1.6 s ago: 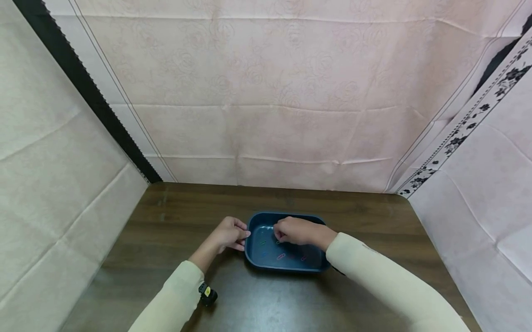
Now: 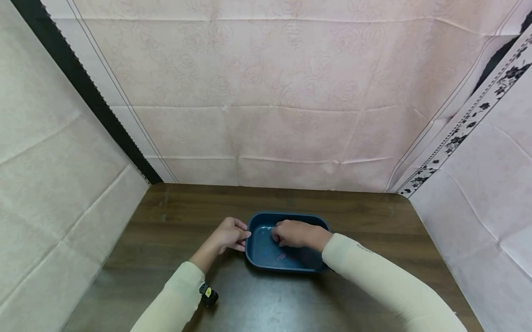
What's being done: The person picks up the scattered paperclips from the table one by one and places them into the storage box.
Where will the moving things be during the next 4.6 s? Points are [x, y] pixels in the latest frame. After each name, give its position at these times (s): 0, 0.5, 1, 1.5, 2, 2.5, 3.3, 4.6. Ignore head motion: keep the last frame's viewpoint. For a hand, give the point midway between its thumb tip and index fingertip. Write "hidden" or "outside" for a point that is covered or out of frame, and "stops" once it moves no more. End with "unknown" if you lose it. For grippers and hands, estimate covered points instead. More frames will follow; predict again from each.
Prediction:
right hand: [275, 245] [280, 241] [285, 235] [296, 230] [314, 225] [331, 226] [354, 240] [361, 253]

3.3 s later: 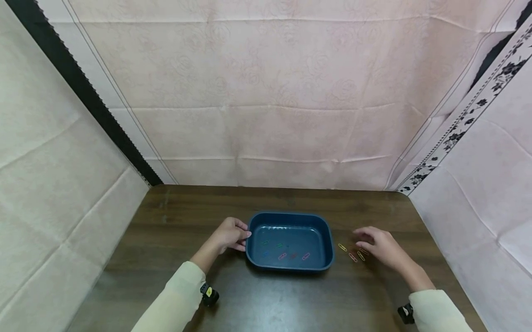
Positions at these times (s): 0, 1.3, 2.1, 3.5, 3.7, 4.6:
pink paperclip: [365, 253] [364, 252] [360, 245] [316, 231] [309, 232] [294, 243]
right hand: [354, 239] [361, 251] [360, 244] [315, 230] [308, 232] [292, 244]

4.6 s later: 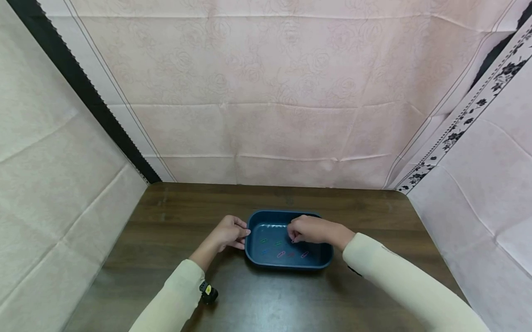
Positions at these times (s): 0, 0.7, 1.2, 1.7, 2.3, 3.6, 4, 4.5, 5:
right hand: [291, 242] [288, 245] [288, 246] [288, 246] [291, 238] [330, 226] [343, 230] [348, 237] [349, 242]

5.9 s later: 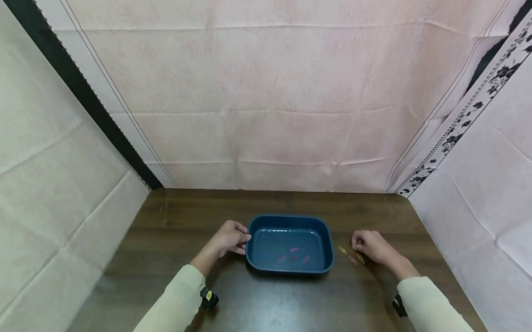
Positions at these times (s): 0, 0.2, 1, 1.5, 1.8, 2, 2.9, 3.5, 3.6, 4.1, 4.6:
red paperclip: [352, 248] [351, 247] [342, 236] [331, 232] [322, 232] [316, 233] [305, 245] stops
right hand: [351, 246] [351, 246] [341, 234] [329, 231] [321, 231] [316, 232] [304, 245] stops

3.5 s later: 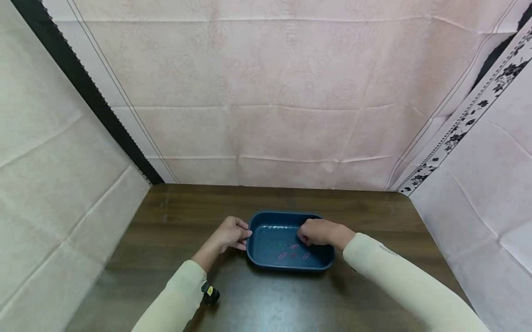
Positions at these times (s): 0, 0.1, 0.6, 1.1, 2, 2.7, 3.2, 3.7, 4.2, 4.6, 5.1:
right hand: [305, 243] [305, 243] [305, 245] [303, 242] [316, 226] [339, 230] [343, 239] [342, 244] stops

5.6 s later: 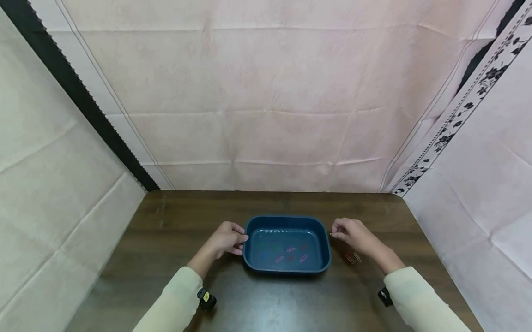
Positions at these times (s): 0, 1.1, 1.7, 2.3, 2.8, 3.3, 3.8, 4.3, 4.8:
yellow paperclip: [331, 234] [295, 225] [273, 229] [264, 236] stops
right hand: [332, 235] [294, 225] [274, 229] [263, 237] [262, 238] [261, 239] [259, 239] [261, 237] [267, 234]

